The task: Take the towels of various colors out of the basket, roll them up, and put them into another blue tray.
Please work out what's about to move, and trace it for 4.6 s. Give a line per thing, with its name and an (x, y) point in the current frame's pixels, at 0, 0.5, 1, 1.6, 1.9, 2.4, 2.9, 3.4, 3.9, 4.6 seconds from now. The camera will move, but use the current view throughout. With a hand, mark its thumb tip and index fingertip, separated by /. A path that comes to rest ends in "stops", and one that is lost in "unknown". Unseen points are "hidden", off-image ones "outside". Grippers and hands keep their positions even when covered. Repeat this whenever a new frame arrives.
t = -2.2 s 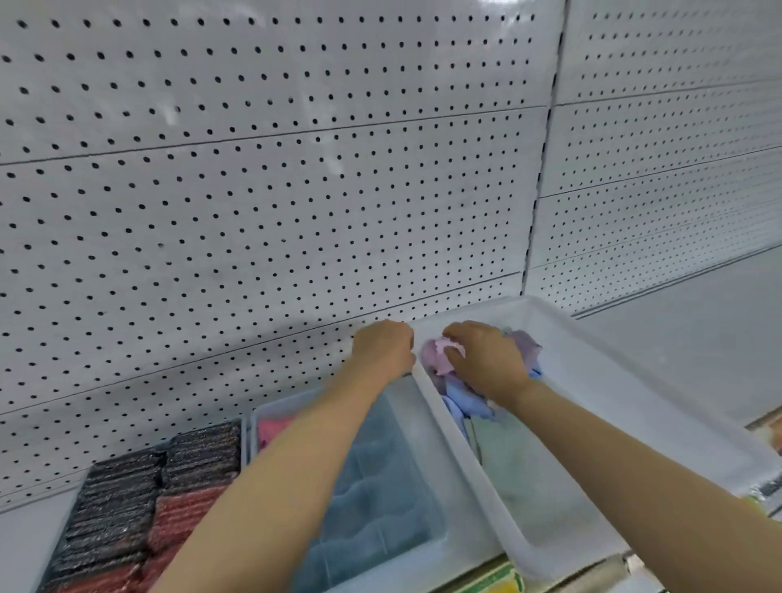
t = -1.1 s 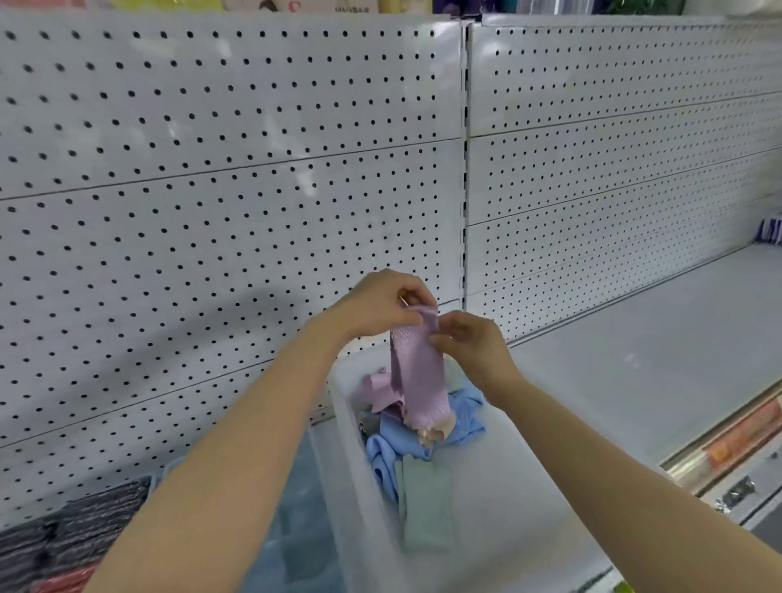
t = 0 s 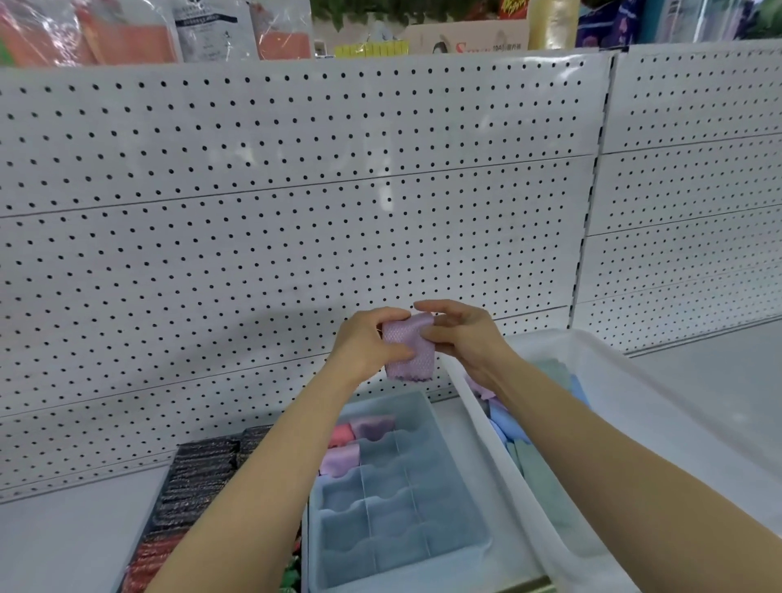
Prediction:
mauve purple towel: (411, 346) (401, 364) (400, 392) (396, 414) (399, 412) (409, 413) stops
pink-lilac towel: (479, 388) (479, 388) (479, 388) (479, 388) (479, 388) (479, 388) (509, 386) (508, 398) (502, 295) (442, 337)
left hand: (414, 352)/(411, 317) (407, 361)/(394, 357) (396, 407)/(390, 395) (406, 420)/(406, 409) (400, 409)/(400, 414) (411, 393)/(399, 387) (496, 379)/(497, 374) (504, 383)/(489, 379) (487, 289)/(478, 286) (412, 363)/(442, 334)
right hand: (424, 336)/(419, 310) (405, 376)/(399, 356) (413, 393)/(407, 391) (407, 413)/(403, 416) (400, 408)/(406, 411) (416, 386)/(415, 379) (539, 344)/(537, 328) (555, 353)/(551, 340) (534, 295)/(507, 330) (428, 305)/(425, 305)

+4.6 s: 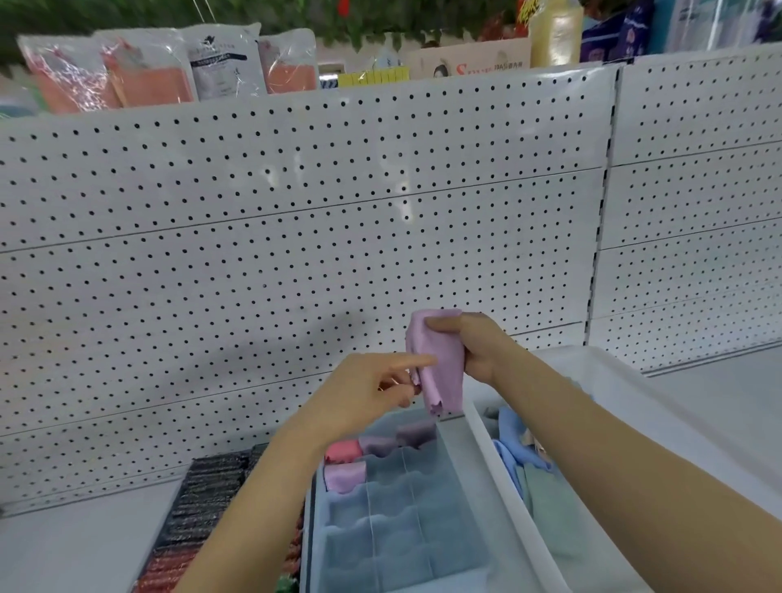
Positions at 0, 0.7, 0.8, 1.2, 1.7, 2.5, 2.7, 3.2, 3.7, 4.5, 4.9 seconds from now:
pink-lilac towel: (439, 359) (411, 348) (396, 354) (387, 370) (412, 338) (395, 351) (378, 351) (383, 377) (384, 425) (382, 458) (385, 462)
left hand: (408, 386)/(438, 356) (388, 273)/(387, 281) (364, 262)/(367, 271) (379, 292)/(374, 287) (395, 373)/(404, 372) (382, 333)/(379, 330) (365, 336)/(362, 337) (381, 383)/(378, 348) (372, 437)/(367, 428) (382, 466)/(378, 453) (389, 468)/(384, 459)
right hand: (428, 326)/(426, 325) (403, 339)/(394, 349) (405, 320)/(383, 351) (379, 367)/(370, 372) (410, 294)/(401, 289) (406, 313)/(387, 317) (402, 323)/(386, 315) (387, 378)/(381, 345) (398, 427)/(403, 420) (393, 469)/(394, 460) (396, 463)/(391, 462)

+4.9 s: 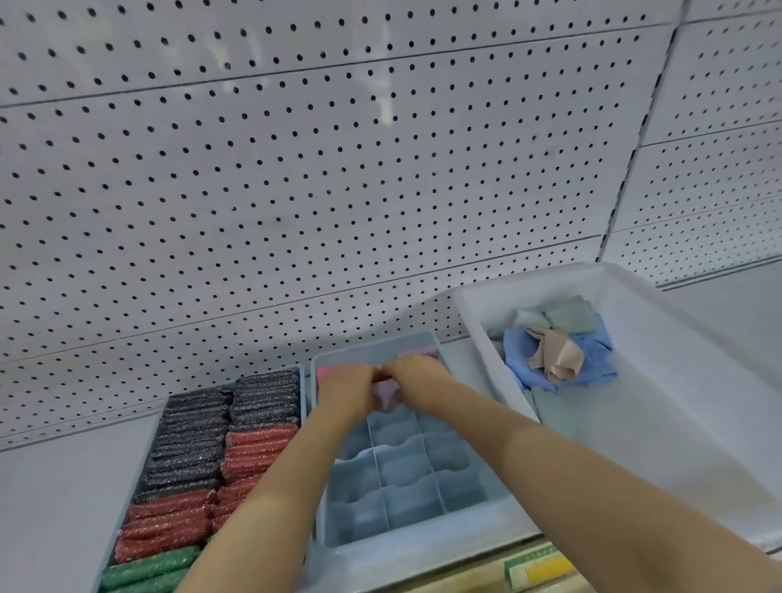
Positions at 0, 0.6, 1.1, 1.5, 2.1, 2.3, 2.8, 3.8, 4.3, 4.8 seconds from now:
beige towel: (556, 353) (556, 353) (567, 357) (600, 293) (532, 295) (507, 307) (468, 332) (416, 373) (414, 386) hidden
left hand: (390, 397)/(384, 388) (508, 320)/(499, 315) (569, 333)/(552, 347) (581, 287)/(540, 262) (492, 272)/(484, 227) (467, 278)/(473, 267) (448, 324)/(451, 308) (405, 396)/(410, 384) (397, 395)/(408, 382) (417, 385)/(412, 384)
right hand: (398, 392)/(391, 391) (542, 318)/(540, 301) (620, 329)/(612, 313) (617, 284)/(615, 301) (518, 270)/(521, 245) (499, 301)/(489, 252) (472, 335)/(459, 320) (434, 366)/(427, 366) (408, 390)/(419, 381) (422, 379)/(423, 372)

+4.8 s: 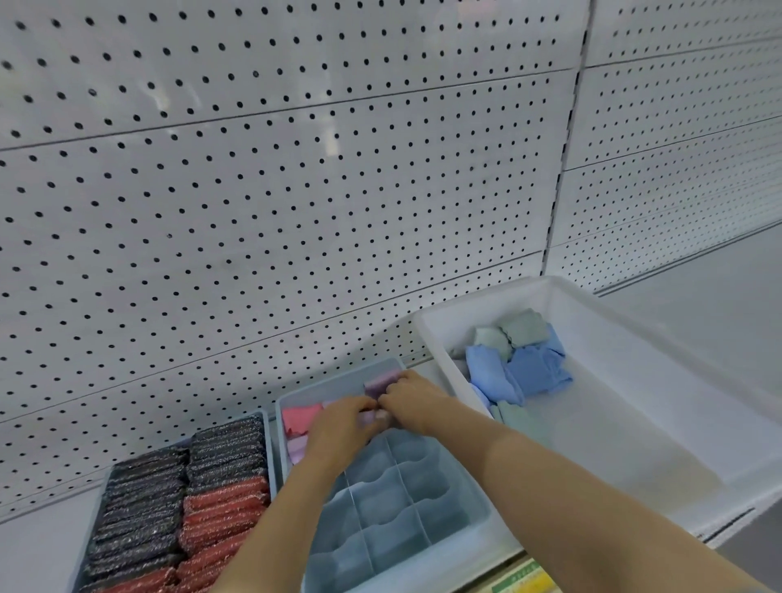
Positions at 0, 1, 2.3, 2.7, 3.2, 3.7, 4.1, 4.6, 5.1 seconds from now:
gray towel: hidden hidden (462, 279) (431, 287) (380, 291) (370, 327) (333, 395) (324, 476) (325, 479)
left hand: (387, 415)/(382, 414) (462, 340)/(458, 336) (442, 277)/(439, 268) (422, 288)/(390, 245) (349, 272)/(359, 266) (324, 321)/(352, 299) (337, 412)/(333, 377) (315, 474)/(312, 472) (317, 464)/(305, 459)
right hand: (392, 408)/(392, 400) (521, 346)/(515, 331) (483, 245)/(466, 274) (421, 260)/(416, 265) (384, 287)/(380, 278) (387, 286)/(367, 289) (344, 391)/(346, 376) (340, 468)/(327, 468) (335, 460)/(320, 452)

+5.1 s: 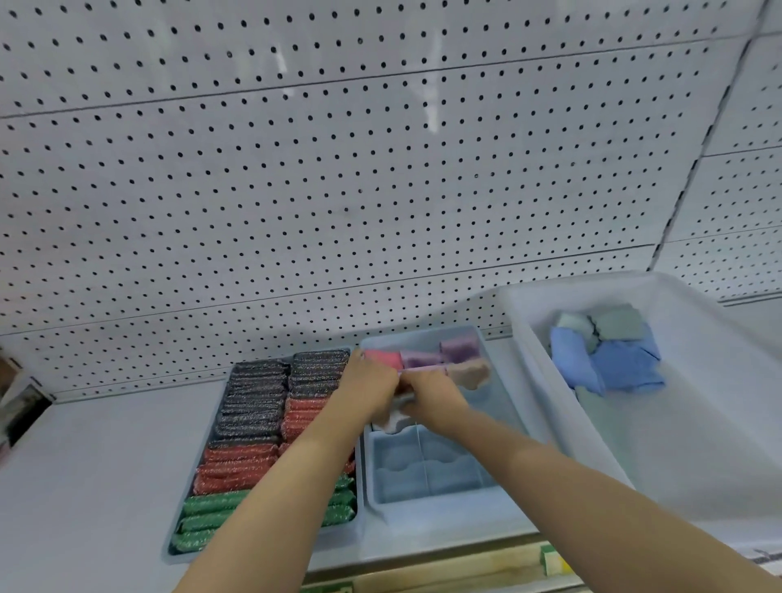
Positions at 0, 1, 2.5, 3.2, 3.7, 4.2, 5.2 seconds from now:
pale green towel: (605, 423) (605, 423) (654, 403) (531, 312) (468, 345) (433, 391) (436, 410)
left hand: (391, 401)/(382, 395) (431, 384)/(425, 373) (643, 374)/(633, 372) (520, 278)/(495, 294) (465, 361)/(461, 315) (434, 401)/(427, 384) (439, 389)/(435, 383)
right hand: (408, 401)/(395, 392) (461, 369)/(457, 354) (671, 351)/(664, 340) (538, 311)/(528, 298) (467, 363)/(458, 333) (446, 392)/(440, 390) (441, 392)/(431, 381)

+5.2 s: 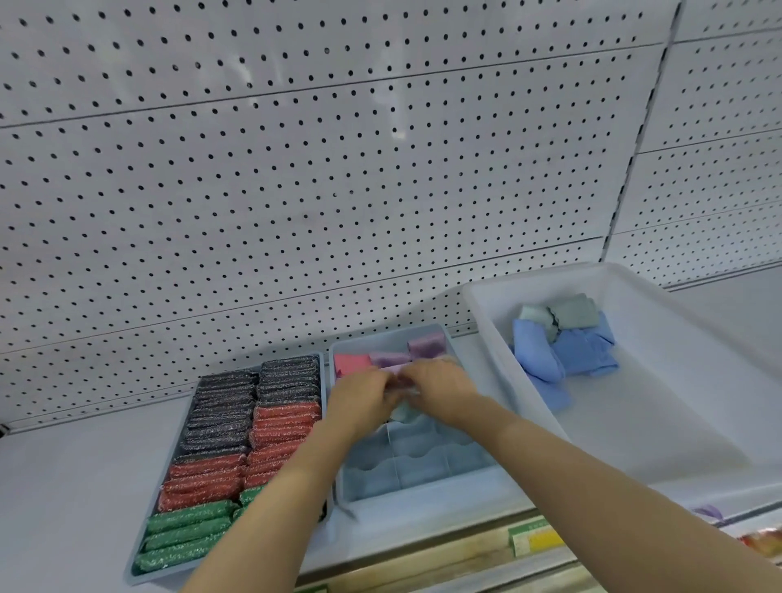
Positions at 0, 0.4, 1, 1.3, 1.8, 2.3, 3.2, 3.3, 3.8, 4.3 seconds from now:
light mint green towel: (536, 318) (536, 318) (536, 318) (538, 308) (543, 244) (474, 284) (428, 328) (431, 342) (436, 383) (438, 394)
left hand: (406, 386)/(403, 381) (478, 317)/(477, 309) (535, 312)/(529, 322) (541, 306)/(527, 309) (538, 238)/(533, 234) (470, 255)/(437, 228) (425, 329)/(424, 304) (430, 337)/(426, 327) (442, 411)/(436, 372) (430, 390)/(439, 377)
right hand: (409, 389)/(399, 379) (519, 329)/(518, 302) (604, 315)/(600, 286) (607, 311)/(600, 284) (570, 226)/(564, 254) (477, 267)/(473, 248) (450, 324)/(437, 295) (453, 329)/(438, 317) (449, 366)/(441, 362) (450, 383)/(443, 381)

